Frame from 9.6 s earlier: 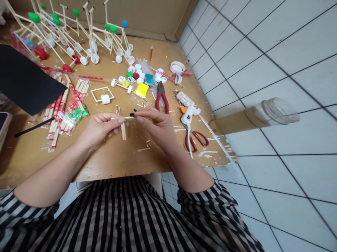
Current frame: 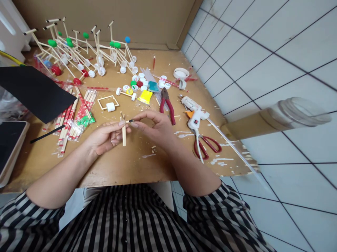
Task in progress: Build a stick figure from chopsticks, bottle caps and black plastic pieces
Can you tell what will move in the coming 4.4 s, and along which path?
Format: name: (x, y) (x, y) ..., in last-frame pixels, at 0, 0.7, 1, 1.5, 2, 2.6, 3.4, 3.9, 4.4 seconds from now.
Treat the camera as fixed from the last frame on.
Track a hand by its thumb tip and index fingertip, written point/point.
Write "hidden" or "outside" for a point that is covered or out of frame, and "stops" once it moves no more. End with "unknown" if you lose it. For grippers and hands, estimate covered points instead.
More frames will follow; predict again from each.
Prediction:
T-shaped chopstick assembly: (124, 128) (123, 127) (123, 128) (124, 129) (124, 129) (125, 127) (125, 127) (124, 126) (120, 120)
small black plastic piece: (131, 120) (130, 120) (130, 121) (132, 122) (131, 122) (132, 120) (132, 121) (131, 120) (125, 111)
left hand: (129, 124)/(126, 125) (126, 123)/(125, 123) (128, 124)/(126, 125) (127, 125)/(126, 126) (127, 125)/(126, 127) (131, 122)/(128, 126) (132, 122)/(129, 127) (131, 121)/(127, 123) (122, 113)/(119, 115)
right hand: (128, 123)/(130, 123) (131, 120)/(128, 117) (130, 122)/(125, 120) (128, 123)/(126, 123) (129, 122)/(126, 123) (127, 121)/(129, 122) (127, 123)/(128, 118) (139, 108)/(138, 112) (119, 130)/(121, 130)

